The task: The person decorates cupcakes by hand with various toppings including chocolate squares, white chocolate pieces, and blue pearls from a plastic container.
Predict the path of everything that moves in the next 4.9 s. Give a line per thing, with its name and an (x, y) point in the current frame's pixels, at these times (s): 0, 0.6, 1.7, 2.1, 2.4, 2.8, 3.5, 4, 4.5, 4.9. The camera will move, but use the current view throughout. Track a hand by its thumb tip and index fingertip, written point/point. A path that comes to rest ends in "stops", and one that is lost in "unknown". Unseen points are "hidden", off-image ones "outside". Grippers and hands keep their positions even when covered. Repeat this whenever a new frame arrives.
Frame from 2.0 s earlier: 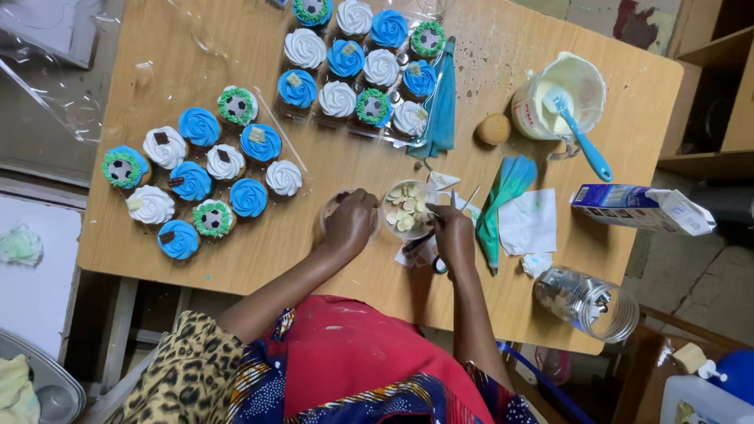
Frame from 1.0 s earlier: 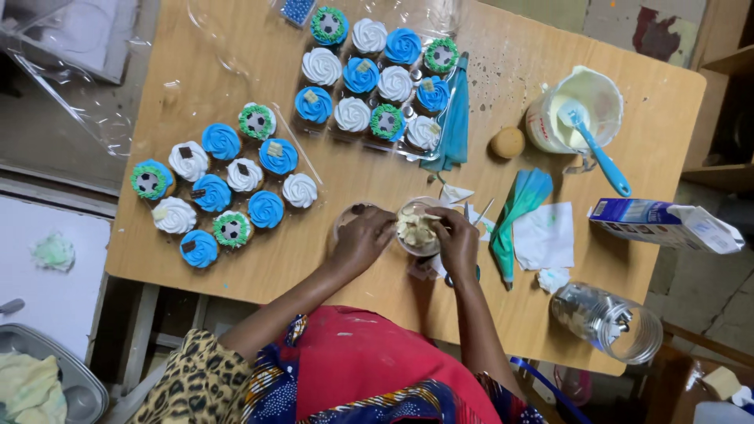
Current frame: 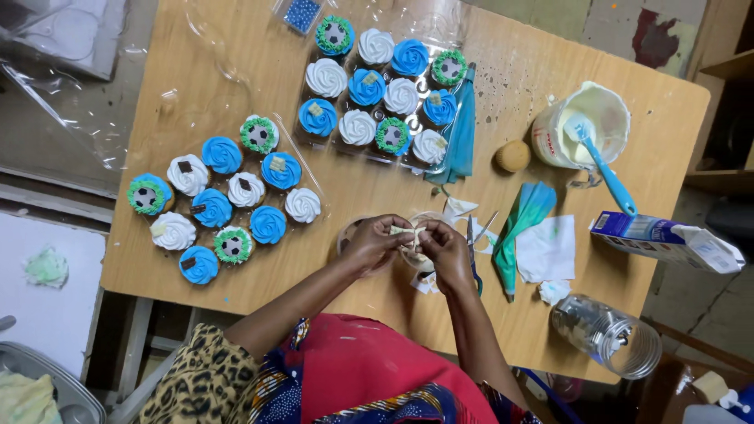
white chocolate piece: (417, 234) (444, 75) (408, 48) stops
white chocolate piece: (399, 231) hidden (369, 186) stops
dark chocolate square: hidden hidden hidden hidden hidden (376, 230) (354, 122) stops
dark chocolate square: hidden hidden hidden hidden hidden (367, 230) (343, 222) (309, 95) (318, 72) (317, 71)
left hand: (416, 238)/(413, 229) (453, 261)/(449, 252) (370, 187)/(369, 178) (371, 185)/(380, 177) (365, 217)/(369, 209) (375, 239)/(371, 228) (340, 227)/(338, 217) (308, 97)/(304, 91) (314, 70)/(312, 67) (346, 127)/(330, 117)
right hand: (419, 233)/(418, 227) (445, 78)/(448, 72) (444, 46)/(453, 51) (371, 247)/(368, 239) (369, 244)/(364, 233) (379, 239)/(381, 227) (348, 120)/(353, 114) (352, 113)/(360, 108) (369, 241)/(365, 225) (367, 243)/(364, 237)

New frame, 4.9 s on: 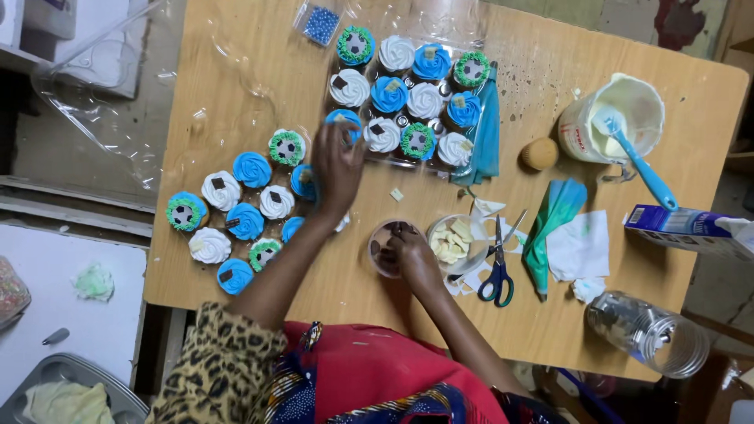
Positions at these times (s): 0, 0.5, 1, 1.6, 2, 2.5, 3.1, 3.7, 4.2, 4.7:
dark chocolate square: hidden (397, 231) (408, 234) (417, 170) (421, 86) (419, 93) stops
dark chocolate square: hidden hidden (398, 236) (388, 219) (380, 218) (370, 174) (395, 42) (392, 50) stops
left hand: (372, 140)/(357, 132) (390, 242)/(393, 232) (400, 243)/(400, 233) (386, 218)/(390, 209) (378, 216)/(376, 206) (366, 179)/(362, 174) (360, 220)/(364, 214) (360, 244)/(361, 234) (379, 288)/(382, 262) (365, 249)/(366, 235)
right hand: (394, 251)/(390, 245) (389, 255)/(394, 247) (411, 242)/(415, 233) (415, 173)/(420, 166) (418, 78)/(424, 76) (373, 148)/(374, 141) (406, 34)/(400, 34) (471, 105)/(474, 110) (408, 260)/(409, 257) (409, 267)/(411, 267)

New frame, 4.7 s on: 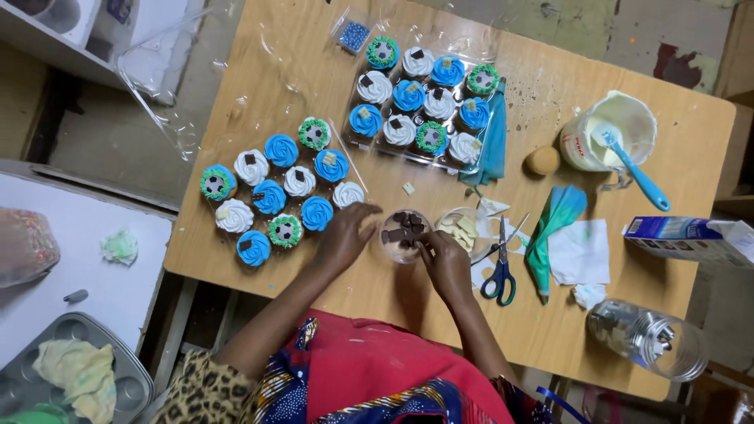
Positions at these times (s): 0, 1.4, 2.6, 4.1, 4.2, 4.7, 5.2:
dark chocolate square: hidden hidden (394, 239) (341, 190) (341, 189) (326, 196) (344, 194)
left hand: (379, 225)/(381, 213) (390, 261)/(397, 260) (396, 238)/(396, 233) (373, 270)/(375, 263) (371, 269)/(374, 262) (370, 267)/(372, 258) (327, 238)/(336, 234)
right hand: (419, 245)/(421, 245) (402, 240)/(400, 234) (394, 244)/(399, 240) (346, 185)/(347, 180) (345, 183)/(345, 179) (324, 201)/(325, 195) (348, 191)/(351, 186)

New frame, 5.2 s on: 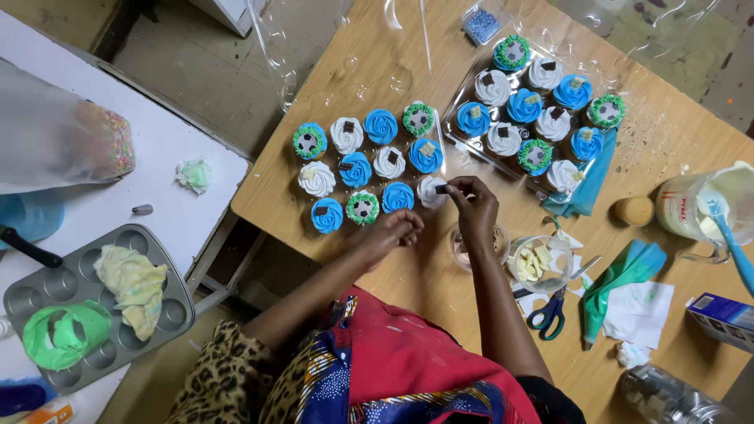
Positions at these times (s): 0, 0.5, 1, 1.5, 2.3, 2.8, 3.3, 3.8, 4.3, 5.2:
dark chocolate square: (442, 188) (451, 205) (452, 207) (461, 208) (424, 196) (404, 192) stops
dark chocolate square: (392, 158) (392, 158) (394, 159) (426, 181) hidden hidden (433, 183) stops
left hand: (409, 227)/(419, 225) (397, 151)/(399, 145) (403, 164)/(397, 155) (435, 183)/(432, 178) (391, 129)/(397, 134) (349, 191)/(363, 193) (432, 198)/(451, 203) (490, 211)/(483, 212) (526, 188)/(530, 180) (463, 267)/(473, 257)
right hand: (445, 186)/(450, 182) (457, 204)/(462, 198) (459, 206)/(464, 201) (465, 205)/(470, 200) (424, 196)/(428, 191) (405, 188)/(409, 187) (444, 227)/(450, 215) (493, 245)/(497, 237) (536, 239)/(535, 232) (493, 252)/(491, 245)

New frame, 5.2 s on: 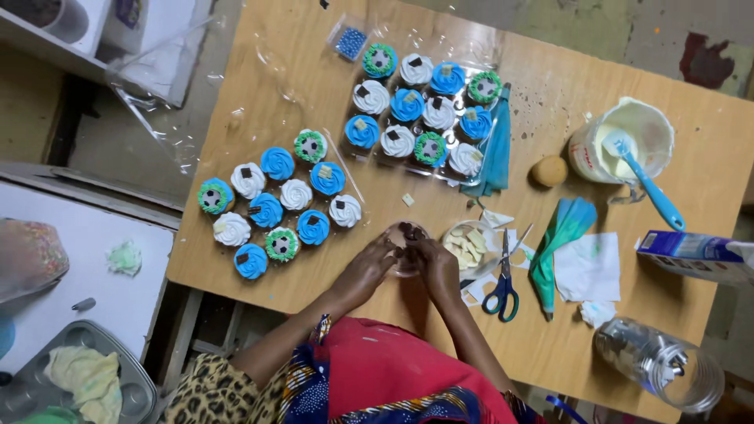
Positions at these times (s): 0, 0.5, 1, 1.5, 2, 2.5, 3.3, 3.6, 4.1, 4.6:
clear plastic box of blue pearls: (350, 42) (350, 42) (310, 93) (246, 175) (344, 292) (357, 322) (285, 284) (210, 270) (151, 262) (147, 272)
left hand: (390, 276)/(396, 263) (366, 296)/(367, 287) (258, 317)/(293, 316) (183, 230)/(244, 207) (336, 258)/(359, 266) (344, 297)/(367, 308) (265, 263)/(291, 271) (180, 250)/(211, 253) (116, 251)/(153, 243) (111, 263)/(148, 250)
right hand: (413, 254)/(409, 247) (368, 199)/(363, 192) (341, 50)/(342, 7) (242, 196)/(213, 139) (306, 327)/(302, 287) (371, 312)/(385, 284) (272, 277)/(276, 266) (263, 203)/(264, 194) (245, 216)/(243, 209) (225, 226)/(224, 220)

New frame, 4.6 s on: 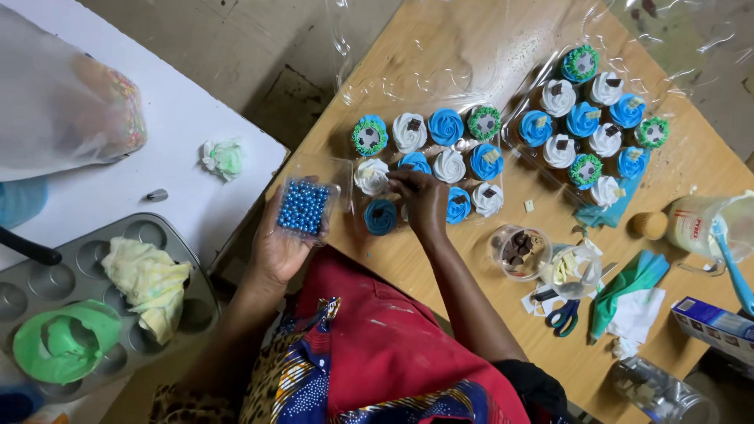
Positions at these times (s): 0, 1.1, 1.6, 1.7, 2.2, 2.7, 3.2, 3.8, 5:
clear plastic box of blue pearls: (304, 206) (320, 199) (341, 191) (356, 194) (400, 205) (365, 188) (354, 181) (343, 180) (336, 180)
left hand: (279, 185)/(314, 182) (297, 175)/(332, 180) (320, 170)/(345, 173) (335, 176)/(356, 178) (389, 180)/(405, 191) (343, 165)/(366, 171) (330, 155)/(357, 159) (317, 154)/(345, 159) (311, 155)/(337, 158)
right hand: (388, 181)/(390, 175) (432, 126)/(430, 124) (406, 144)/(405, 146) (362, 206)/(361, 194) (420, 207)/(424, 197) (494, 202)/(497, 196) (497, 211)/(502, 200) (454, 172)/(458, 162) (503, 211)/(505, 204)

